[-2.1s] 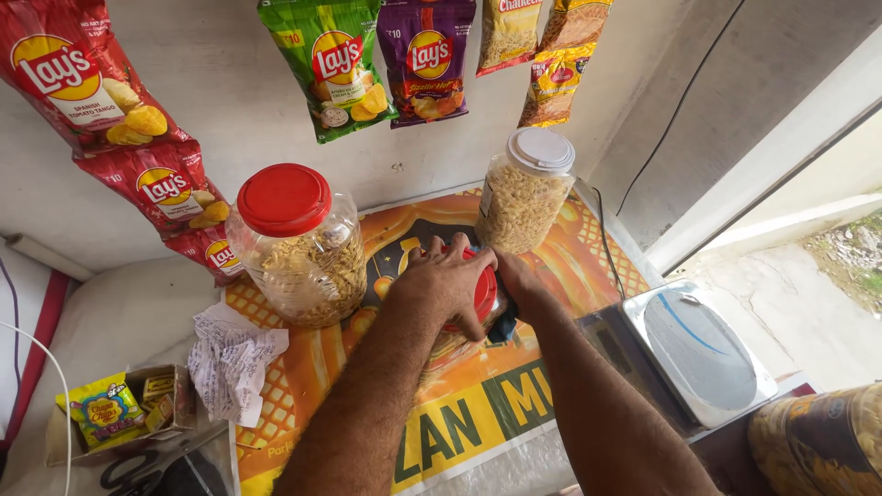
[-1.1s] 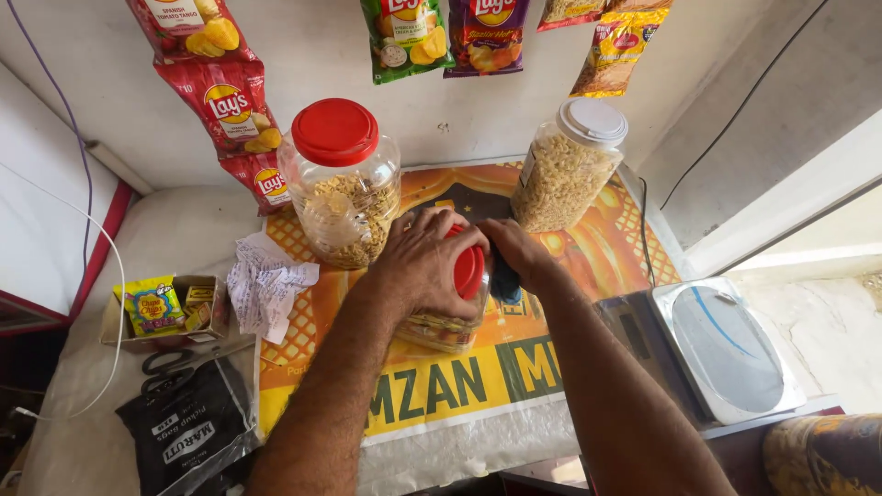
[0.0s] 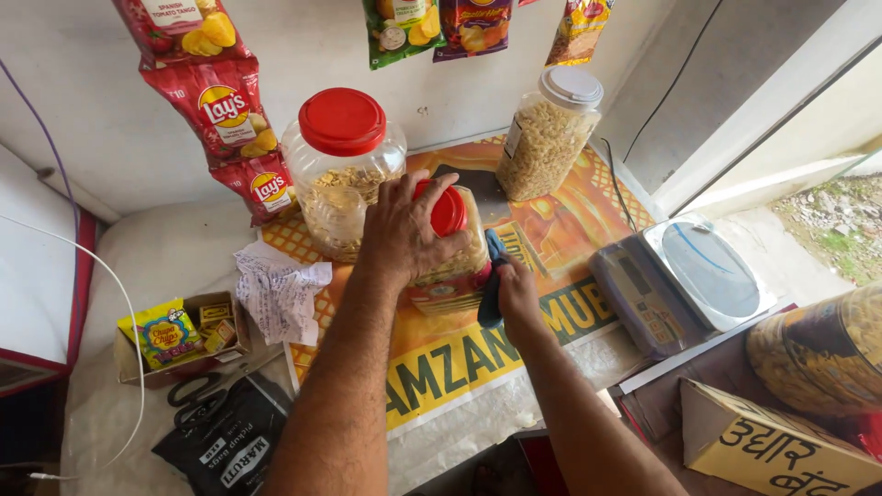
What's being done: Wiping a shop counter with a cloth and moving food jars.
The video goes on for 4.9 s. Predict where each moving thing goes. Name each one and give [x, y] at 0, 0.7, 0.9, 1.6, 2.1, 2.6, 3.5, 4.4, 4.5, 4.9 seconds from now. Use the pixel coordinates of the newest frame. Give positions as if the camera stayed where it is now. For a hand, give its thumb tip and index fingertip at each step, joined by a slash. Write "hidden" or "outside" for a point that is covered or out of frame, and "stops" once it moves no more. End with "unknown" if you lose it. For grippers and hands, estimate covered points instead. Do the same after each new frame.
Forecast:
blue cloth: [491, 292] [488, 302] [498, 283] [524, 246] [507, 260] [492, 274] [504, 295] [499, 299] [501, 300] [556, 342]
square snack jar with red lid: [448, 255] [474, 252] [486, 253] [502, 211] [505, 214] [499, 232] [501, 244] [499, 246] [501, 249] [555, 282]
left hand: [468, 241]/[448, 174] [504, 234]/[467, 177] [530, 250]/[509, 170] [540, 195]/[460, 153] [528, 221]/[498, 142] [538, 216]/[484, 156] [510, 199]/[476, 185] [497, 197]/[467, 188] [501, 199]/[470, 190] [557, 218]/[519, 215]
right hand: [502, 267]/[489, 257] [504, 262]/[508, 259] [523, 249]/[532, 235] [500, 261]/[548, 235] [496, 244]/[532, 237] [510, 240]/[553, 228] [479, 272]/[555, 226] [478, 273]/[548, 227] [479, 275]/[552, 230] [532, 307]/[604, 264]

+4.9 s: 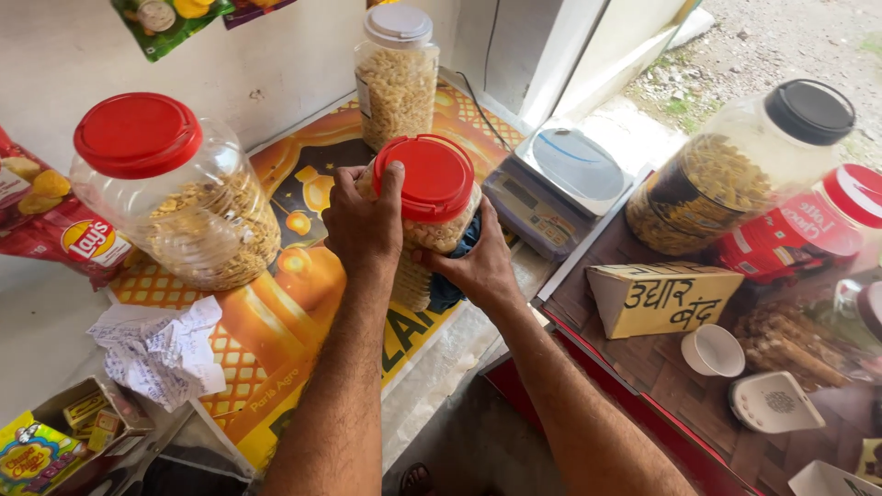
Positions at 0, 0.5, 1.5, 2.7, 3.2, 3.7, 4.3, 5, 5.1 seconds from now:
blue cloth: [448, 282] [646, 363] [690, 338] [672, 271] [559, 211] [493, 165] [478, 136] [455, 150] [454, 139]
square snack jar with red lid: [425, 227] [613, 300] [670, 283] [655, 290] stops
left hand: [399, 163]/[367, 174] [612, 233]/[557, 233] [685, 243]/[631, 221] [622, 208]/[644, 204] [529, 175]/[542, 169] [463, 142]/[475, 133] [477, 140]/[459, 120] [434, 123]/[451, 124] [435, 120]/[451, 119]
right hand: [411, 259]/[466, 193] [618, 332]/[671, 262] [672, 313]/[717, 262] [719, 292]/[725, 202] [550, 223]/[581, 148] [491, 169]/[509, 128] [495, 151]/[495, 121] [468, 144]/[465, 121] [465, 138]/[463, 113]

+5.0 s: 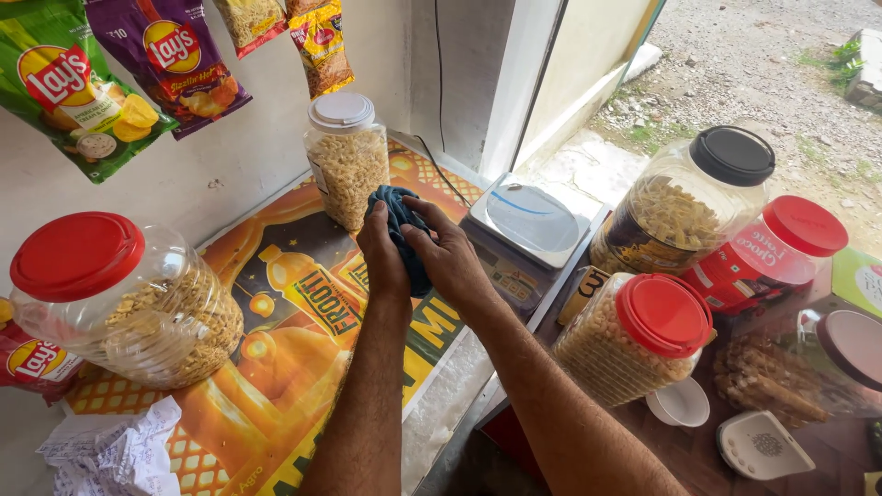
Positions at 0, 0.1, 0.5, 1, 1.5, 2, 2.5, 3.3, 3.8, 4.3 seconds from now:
blue cloth: [400, 227] [398, 217] [406, 178] [250, 214] [136, 166] [151, 231] [134, 193] [207, 211] [229, 228] [265, 238]
large round clear jar with red lid: [134, 306] [134, 306] [134, 306] [134, 306] [134, 306] [127, 307] [139, 299] [199, 291] stops
left hand: [376, 205]/[397, 199] [377, 201]/[397, 194] [379, 173]/[389, 175] [196, 198]/[225, 182] [113, 166]/[85, 149] [111, 198]/[74, 207] [106, 199]/[78, 205] [196, 273]/[154, 203] [208, 277]/[145, 206] [219, 211]/[136, 198]
right hand: [407, 226]/[405, 200] [404, 220]/[402, 193] [405, 181]/[412, 159] [263, 224]/[243, 189] [157, 186]/[144, 148] [141, 282]/[135, 228] [144, 199]/[139, 182] [224, 212]/[218, 189] [238, 213]/[238, 199] [266, 223]/[262, 222]

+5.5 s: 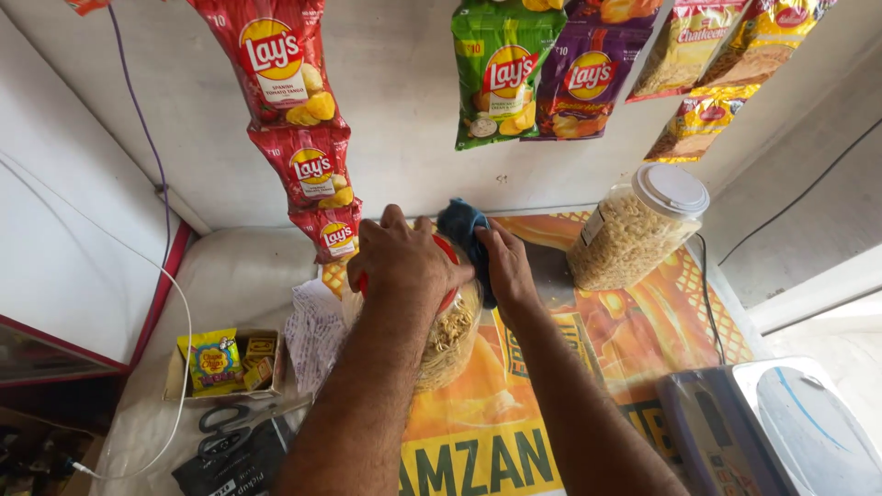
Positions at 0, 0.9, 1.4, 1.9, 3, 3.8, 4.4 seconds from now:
blue cloth: [463, 231] [482, 350] [498, 317] [397, 310] [485, 345] [474, 320] [492, 255]
large round clear jar with red lid: [425, 314] [413, 328] [414, 332] [400, 352] [392, 337] [396, 317] [423, 304]
left hand: [474, 282]/[419, 228] [448, 336]/[443, 235] [466, 332]/[450, 209] [356, 183]/[369, 180] [483, 319]/[418, 239] [433, 252]/[400, 218] [445, 283]/[446, 207]
right hand: [483, 228]/[463, 231] [465, 292]/[451, 302] [467, 262]/[462, 266] [397, 310]/[388, 282] [483, 307]/[465, 315] [471, 270]/[457, 275] [503, 243]/[494, 243]

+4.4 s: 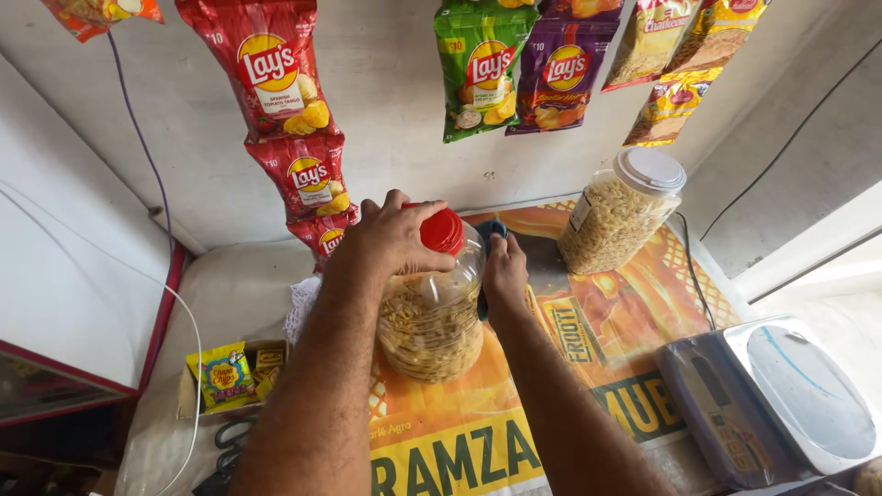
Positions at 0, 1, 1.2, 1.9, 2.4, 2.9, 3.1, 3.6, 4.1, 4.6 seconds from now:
blue cloth: [489, 248] [462, 313] [485, 277] [501, 325] [595, 419] outside outside outside outside hidden
large round clear jar with red lid: [430, 296] [443, 245] [438, 245] [500, 255] [631, 347] outside outside outside hidden hidden
left hand: [448, 276]/[442, 205] [488, 215]/[412, 181] [482, 216]/[409, 183] [531, 240]/[482, 169] [666, 336]/[637, 223] outside outside outside unknown
right hand: [499, 236]/[489, 237] [473, 296]/[472, 289] [478, 283]/[496, 267] [508, 305]/[527, 294] [618, 393]/[635, 381] outside outside outside unknown

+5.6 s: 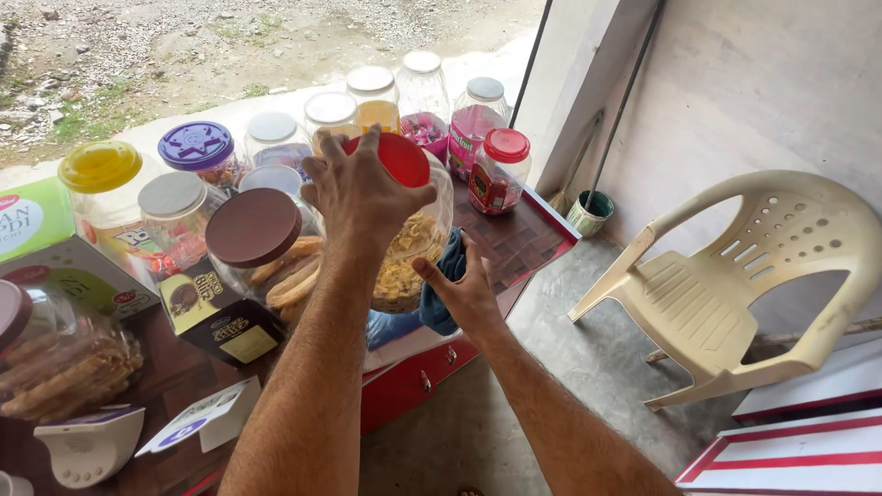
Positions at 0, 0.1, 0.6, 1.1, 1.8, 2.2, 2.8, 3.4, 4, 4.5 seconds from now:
blue cloth: [441, 287] [445, 270] [425, 201] [412, 161] [30, 383] outside outside hidden outside hidden
large round clear jar with red lid: [397, 227] [401, 225] [397, 226] [386, 230] [409, 274] [409, 274] hidden hidden hidden hidden
left hand: [435, 199]/[371, 135] [432, 208]/[376, 146] [419, 198]/[370, 148] [400, 203]/[361, 164] [52, 391]/[37, 369] outside unknown
right hand: [423, 263]/[465, 233] [417, 260]/[461, 226] [395, 226]/[430, 159] [406, 192]/[417, 132] [63, 410]/outside outside unknown

